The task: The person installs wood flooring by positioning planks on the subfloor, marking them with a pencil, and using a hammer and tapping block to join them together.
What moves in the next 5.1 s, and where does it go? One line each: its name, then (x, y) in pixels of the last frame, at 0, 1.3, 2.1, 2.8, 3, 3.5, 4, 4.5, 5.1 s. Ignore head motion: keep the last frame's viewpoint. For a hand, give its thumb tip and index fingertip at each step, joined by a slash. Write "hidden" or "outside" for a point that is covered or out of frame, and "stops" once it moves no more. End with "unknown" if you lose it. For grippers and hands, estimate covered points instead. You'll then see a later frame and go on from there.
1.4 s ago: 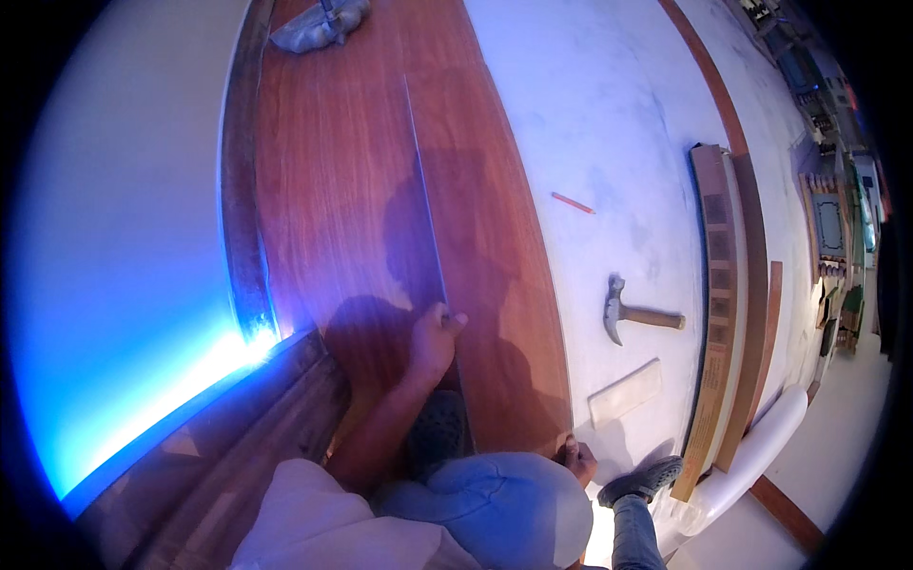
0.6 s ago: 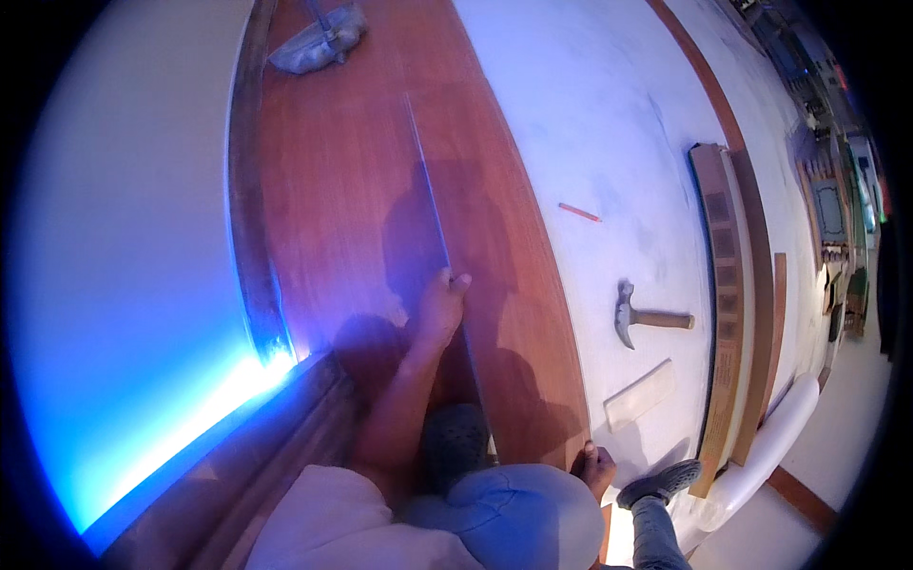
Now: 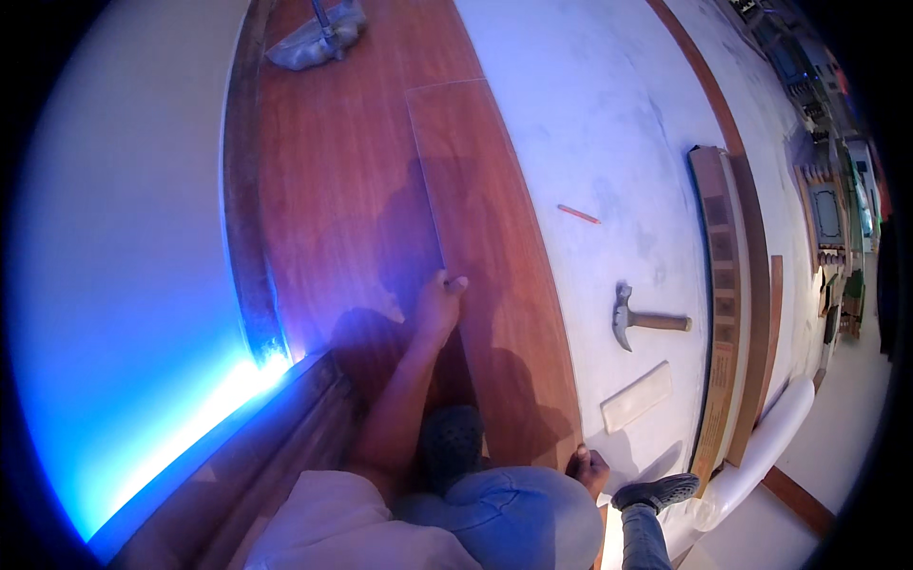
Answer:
reddish-brown wood floor plank: (508, 299) (504, 298) (507, 350) (495, 344) (497, 334) (496, 325) (486, 330) (483, 324) (485, 318)
left hand: (459, 279)/(455, 283) (456, 264)/(437, 256) (441, 255)/(439, 219) (440, 245)/(434, 216) (433, 211)/(425, 181) stops
right hand: (583, 448)/(575, 463) (568, 426)/(565, 439) (543, 436)/(558, 427) (547, 424)/(554, 433) (550, 424)/(559, 439) (563, 447)/(571, 469) (561, 458)/(571, 483) (559, 460)/(570, 476) (560, 447)/(568, 471)

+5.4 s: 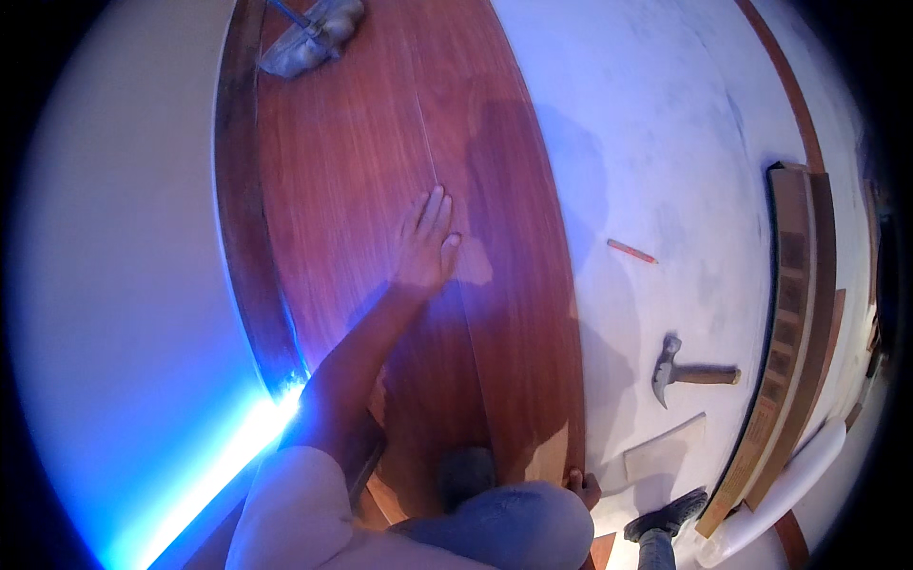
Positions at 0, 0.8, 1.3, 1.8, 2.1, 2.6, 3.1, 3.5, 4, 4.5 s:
reddish-brown wood floor plank: (525, 339) (529, 326) (513, 331) (521, 374) (527, 383) (527, 389) (521, 384) (521, 352) (534, 336) (532, 331)
claw hammer with wooden handle: (689, 373) (689, 373) (689, 373) (689, 373) (689, 373) (689, 373) (689, 373) (686, 357) (677, 279) (602, 157)
left hand: (455, 236)/(446, 200) (443, 155)/(430, 119) (443, 166)/(421, 108) (510, 314)/(568, 290) (556, 342)/(576, 330) (551, 339)/(572, 327) (555, 364)/(584, 354) (554, 362)/(583, 354) (575, 383)/(579, 377) (581, 384)/(581, 380)
right hand: (574, 467)/(576, 487) (574, 459)/(578, 476) (551, 465)/(579, 456) (550, 468)/(578, 467) (553, 467)/(580, 465) (547, 466)/(576, 461) (574, 452)/(588, 446) (697, 366)/(711, 344) (664, 288)/(670, 293) (591, 165)/(598, 168)

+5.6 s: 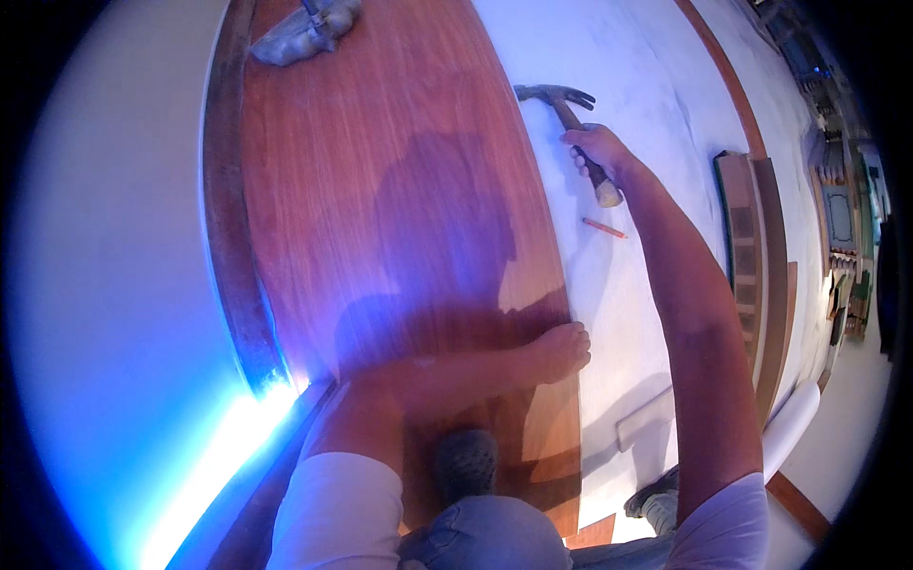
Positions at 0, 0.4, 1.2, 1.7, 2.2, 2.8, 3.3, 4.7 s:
reddish-brown wood floor plank: (514, 321) (513, 324) (515, 327) (507, 364) stops
claw hammer with wooden handle: (576, 131) (581, 135) (626, 242) (658, 331) (668, 331) (666, 388) stops
left hand: (573, 364)/(572, 359) (571, 361)/(569, 356) (558, 359)/(558, 354) (554, 342)/(572, 327) (452, 217)/(442, 183) (435, 206)/(429, 171) (430, 236)/(424, 205) (501, 95)/(510, 81)
right hand: (564, 135)/(572, 144) (569, 140)/(575, 144) (613, 267)/(611, 258) (647, 338)/(652, 344) (659, 331)/(674, 324) (587, 151)/(596, 134) (579, 173)/(590, 150) (571, 206)/(576, 186)

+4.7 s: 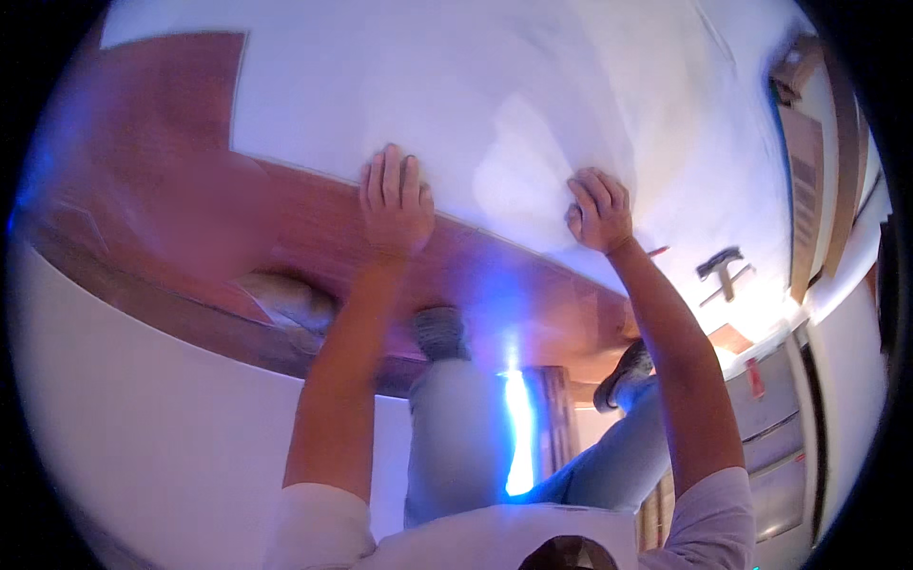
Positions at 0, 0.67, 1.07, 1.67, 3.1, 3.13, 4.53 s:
reddish-brown wood floor plank: (571, 292) (571, 292) (571, 292) (571, 292) (614, 290) (614, 285) (597, 283)
left hand: (424, 187)/(409, 159) (416, 167)/(401, 137) (385, 169)/(372, 139) (322, 150)/(313, 112) (607, 278)/(612, 260) (608, 279)/(612, 259) (640, 300)/(622, 276)
right hand: (574, 205)/(567, 183) (574, 194)/(568, 166) (546, 188)/(543, 173) (574, 247)/(580, 241) (659, 270)/(647, 265) (660, 271)/(648, 267) (683, 295)/(674, 299)

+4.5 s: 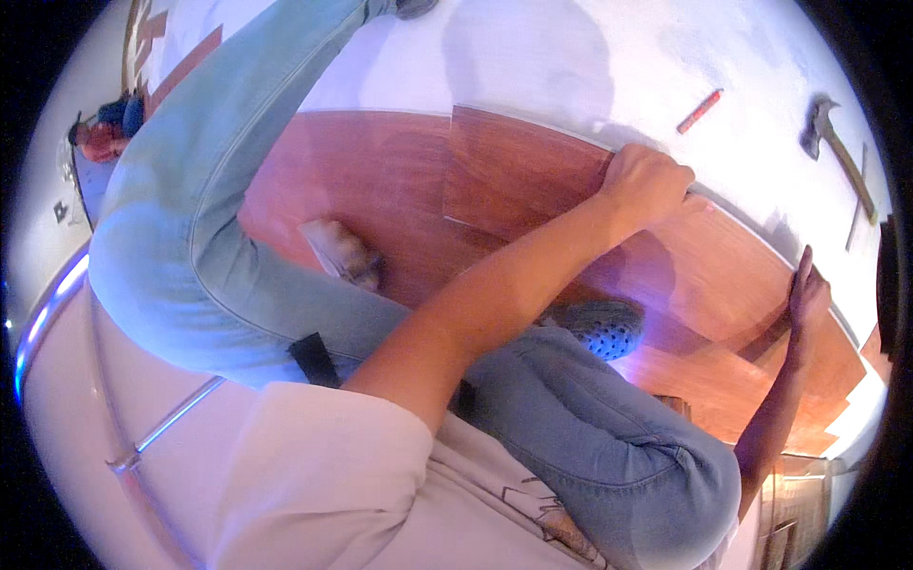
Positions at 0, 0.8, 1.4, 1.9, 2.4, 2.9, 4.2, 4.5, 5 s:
reddish-brown wood floor plank: (678, 249) (698, 249) (705, 258) (704, 263) (693, 243) (670, 230) (671, 233) (674, 240) (674, 222)
left hand: (706, 212)/(671, 189) (693, 205)/(658, 185) (698, 210)/(660, 187) (699, 211)/(663, 188) (681, 186)/(668, 157) (460, 111)/(455, 99) (469, 114)/(458, 103) (467, 128)/(459, 110) (453, 131)/(450, 113)
right hand: (805, 251)/(800, 273) (800, 245)/(798, 271) (812, 256)/(813, 274) (813, 254)/(811, 286) (793, 239)/(797, 247) (782, 227)/(785, 238) (789, 223)/(786, 241) (794, 235)/(788, 258) (784, 212)/(790, 225)

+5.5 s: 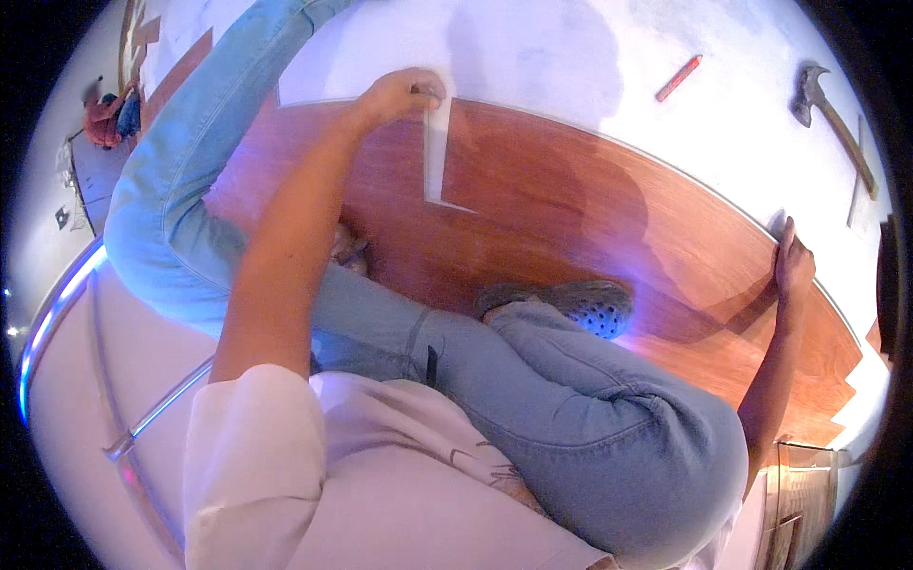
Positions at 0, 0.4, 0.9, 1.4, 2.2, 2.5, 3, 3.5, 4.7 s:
left hand: (435, 103)/(440, 95) (443, 104)/(437, 96) (406, 86)/(394, 81) (430, 181)/(401, 184) (422, 189)/(416, 199) (423, 181)/(419, 195) (422, 183)/(419, 197) (425, 185)/(417, 196) (430, 118)/(432, 118)
right hand: (785, 234)/(790, 217) (788, 232)/(792, 202) (790, 228)/(792, 201) (792, 232)/(795, 208) (791, 230)/(793, 204) (793, 234)/(794, 203) (784, 219)/(788, 210) (783, 218)/(788, 218) (792, 216)/(789, 244)

